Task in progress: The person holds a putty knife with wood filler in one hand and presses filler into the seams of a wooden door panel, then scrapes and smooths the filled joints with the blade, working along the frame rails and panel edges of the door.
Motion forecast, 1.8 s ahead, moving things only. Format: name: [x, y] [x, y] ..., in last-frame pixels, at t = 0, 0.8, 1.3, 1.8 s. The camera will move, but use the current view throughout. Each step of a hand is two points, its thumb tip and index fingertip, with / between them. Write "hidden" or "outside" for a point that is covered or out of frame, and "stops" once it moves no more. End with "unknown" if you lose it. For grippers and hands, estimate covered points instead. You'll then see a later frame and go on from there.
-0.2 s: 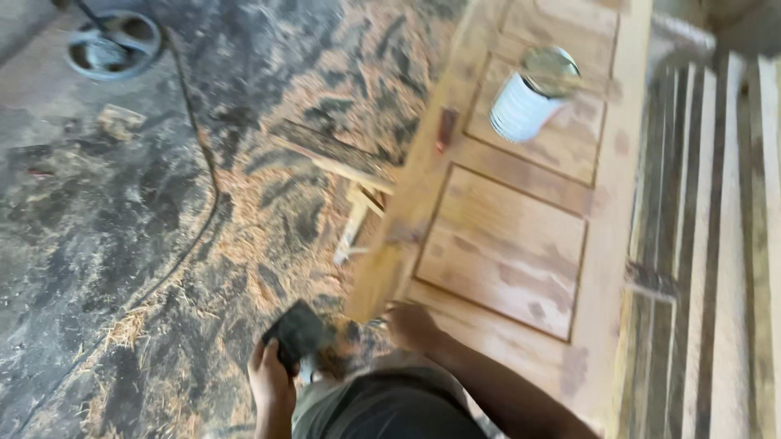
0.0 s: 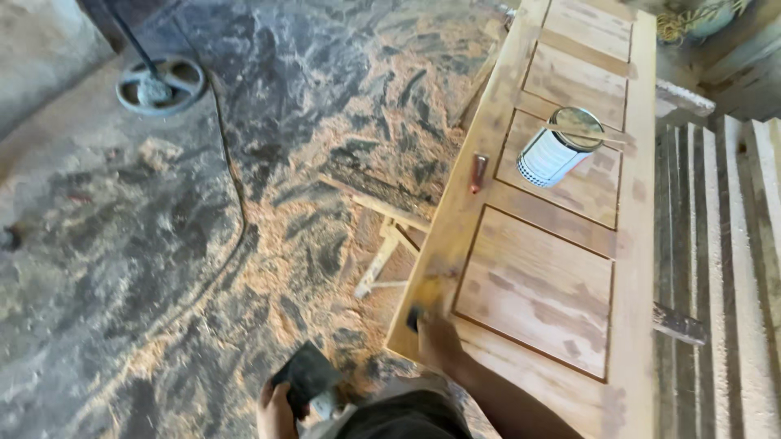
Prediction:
large dark square scraper plate: [305, 376] [359, 231] [426, 222] [485, 231]
small dark putty scraper: [415, 318] [385, 250] [428, 238] [484, 241]
thin white stick: hidden [410, 255] [394, 248] [433, 250]
left hand: [285, 376]/[291, 368] [347, 244]/[353, 242] [390, 246]/[391, 240] [296, 121]/[337, 130]
right hand: [417, 326]/[419, 322] [396, 256]/[390, 245] [438, 244]/[444, 240] [452, 237]/[448, 241]

